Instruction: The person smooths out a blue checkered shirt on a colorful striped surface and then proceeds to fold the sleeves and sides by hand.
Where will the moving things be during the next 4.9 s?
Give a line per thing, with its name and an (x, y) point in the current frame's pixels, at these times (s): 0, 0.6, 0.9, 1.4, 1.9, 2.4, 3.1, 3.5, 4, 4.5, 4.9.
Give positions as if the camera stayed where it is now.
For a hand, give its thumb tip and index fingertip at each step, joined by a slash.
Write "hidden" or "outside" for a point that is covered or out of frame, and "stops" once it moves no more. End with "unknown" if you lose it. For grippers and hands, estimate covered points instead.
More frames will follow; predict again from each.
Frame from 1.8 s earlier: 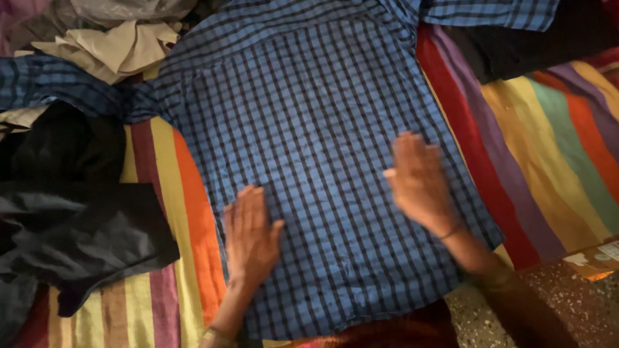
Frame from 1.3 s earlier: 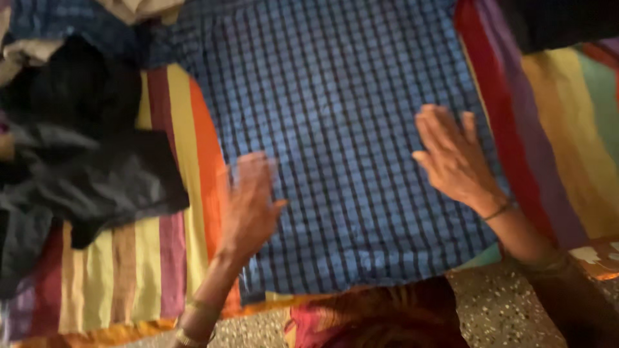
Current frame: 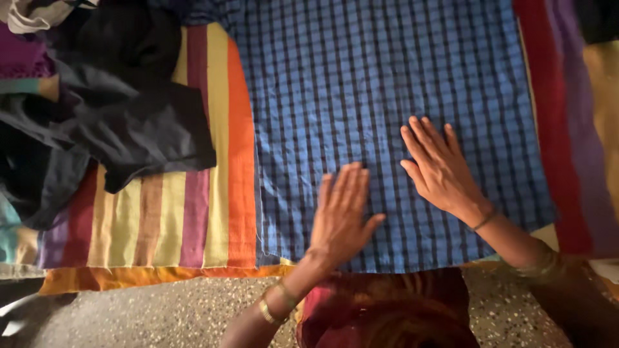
left hand: (383, 213)/(363, 167) (281, 182)/(236, 150) (367, 160)/(338, 118) (267, 140)/(232, 114) (349, 116)/(328, 83) (343, 116)/(319, 84) (359, 124)/(343, 84) (440, 276)/(466, 244) (379, 173)/(393, 128) (376, 309)/(398, 266) (311, 207)/(280, 173)
right hand: (401, 162)/(404, 128) (399, 165)/(400, 134) (399, 167)/(398, 137) (394, 167)/(397, 134) (399, 123)/(409, 92) (421, 148)/(458, 110) (501, 193)/(535, 164) (505, 195)/(539, 165) (499, 195)/(527, 170) (498, 195)/(531, 171) (491, 193)/(527, 171)

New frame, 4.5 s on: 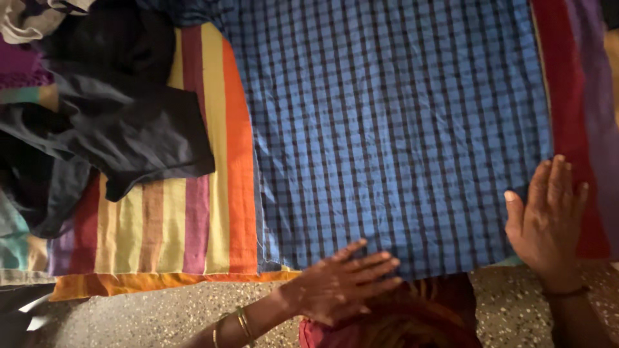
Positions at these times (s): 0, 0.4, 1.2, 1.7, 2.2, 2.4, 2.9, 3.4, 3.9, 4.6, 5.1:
left hand: (376, 309)/(400, 267) (312, 204)/(280, 169) (287, 114)/(256, 81) (306, 58)/(281, 20) (266, 9)/outside outside outside outside outside outside outside
right hand: (508, 193)/(545, 168) (501, 191)/(541, 167) (499, 199)/(535, 170) (499, 196)/(539, 168) (495, 198)/(534, 169) (496, 199)/(537, 167) (488, 182)/(533, 153) outside outside (349, 0)/outside outside

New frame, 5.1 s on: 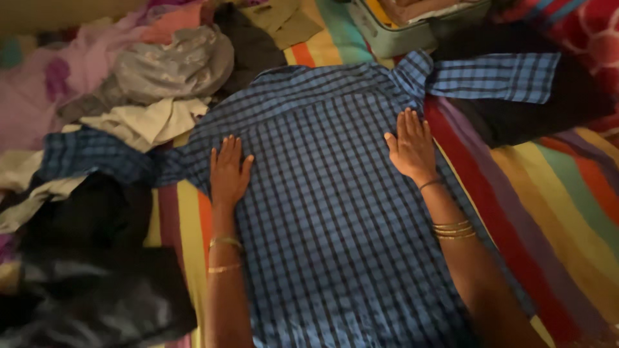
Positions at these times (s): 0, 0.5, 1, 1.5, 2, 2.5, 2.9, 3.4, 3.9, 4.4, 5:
blue checkered shirt: (334, 203) (334, 203) (334, 203) (334, 203) (334, 203) (334, 203) (334, 203) (334, 203) (334, 203) (334, 203) (344, 215)
left hand: (250, 155)/(237, 137) (380, 214)/(363, 179) (244, 229)/(219, 210) (247, 226)/(222, 208) (256, 222)/(222, 205) (332, 296)/(307, 256) (265, 312)/(231, 285) outside/(351, 307) outside/(239, 333) outside outside
right hand: (388, 134)/(403, 113) (390, 140)/(405, 119) (388, 142)/(402, 121) (335, 264)/(342, 227) (446, 222)/(461, 191) (443, 219)/(458, 189) (440, 219)/(455, 189) (370, 336)/(369, 292) (475, 303)/(487, 267) (427, 298)/(434, 269) outside

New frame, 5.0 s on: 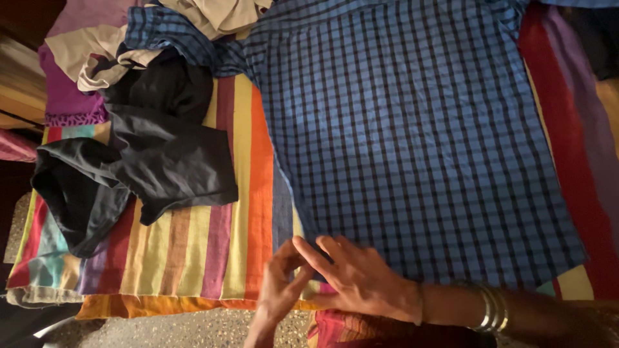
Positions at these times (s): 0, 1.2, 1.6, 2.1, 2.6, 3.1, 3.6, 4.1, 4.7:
blue checkered shirt: (401, 121) (421, 120) (423, 128) (427, 126) (428, 117) (428, 118) (430, 127) stops
left hand: (314, 262)/(307, 255) (328, 24)/(320, 18) (373, 47)/(353, 43) (380, 144)/(369, 102) (392, 300)/(406, 258) (385, 315)/(405, 276) (414, 284)/(428, 243) (418, 300)/(438, 251) (362, 313)/(366, 284)
right hand: (310, 308)/(304, 242) (402, 271)/(400, 258) (412, 275)/(408, 256) (410, 271)/(406, 255) (412, 278)/(406, 268) (423, 262)/(414, 251) (336, 191)/(327, 158) (334, 145)/(324, 116) (414, 205)/(406, 189)

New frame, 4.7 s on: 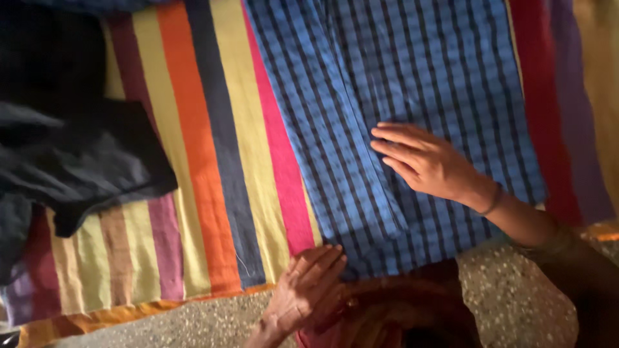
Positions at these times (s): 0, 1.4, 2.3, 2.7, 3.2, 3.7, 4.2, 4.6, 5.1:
blue checkered shirt: (392, 68) (390, 75) (381, 53) stops
left hand: (339, 285)/(339, 258) (333, 285)/(338, 258) (371, 232)/(383, 189) (366, 211)/(379, 197) (363, 215)/(380, 201) unknown
right hand: (382, 164)/(371, 148) (380, 247)/(369, 234) (267, 45)/(247, 7) outside (249, 6)/outside outside (246, 29)/outside (275, 129)/(248, 89) (243, 26)/outside

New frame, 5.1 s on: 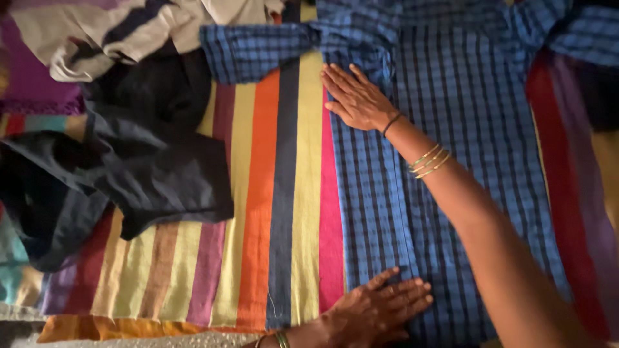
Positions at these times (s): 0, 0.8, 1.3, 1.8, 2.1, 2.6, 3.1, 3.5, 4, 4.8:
blue checkered shirt: (437, 147) (437, 147) (437, 147) (440, 158) (439, 140) (438, 147) (420, 141) (405, 148) (395, 150) (397, 149)
left hand: (407, 338)/(428, 300) (400, 311)/(418, 270) (399, 224)/(407, 181) outside/(437, 333) (396, 240)/(428, 235) (544, 111)/(557, 85) (547, 51)/(544, 36) (470, 46)/(460, 24) (409, 79)/(411, 51) (394, 85)/(410, 68)
right hand: (328, 109)/(321, 76) outside (582, 254)/(594, 245) (567, 253)/(574, 251) (569, 252)/(588, 257) (573, 254)/(589, 253) (557, 263)/(586, 257) (480, 286)/(490, 271) (435, 311)/(435, 281) (453, 338)/(440, 305)

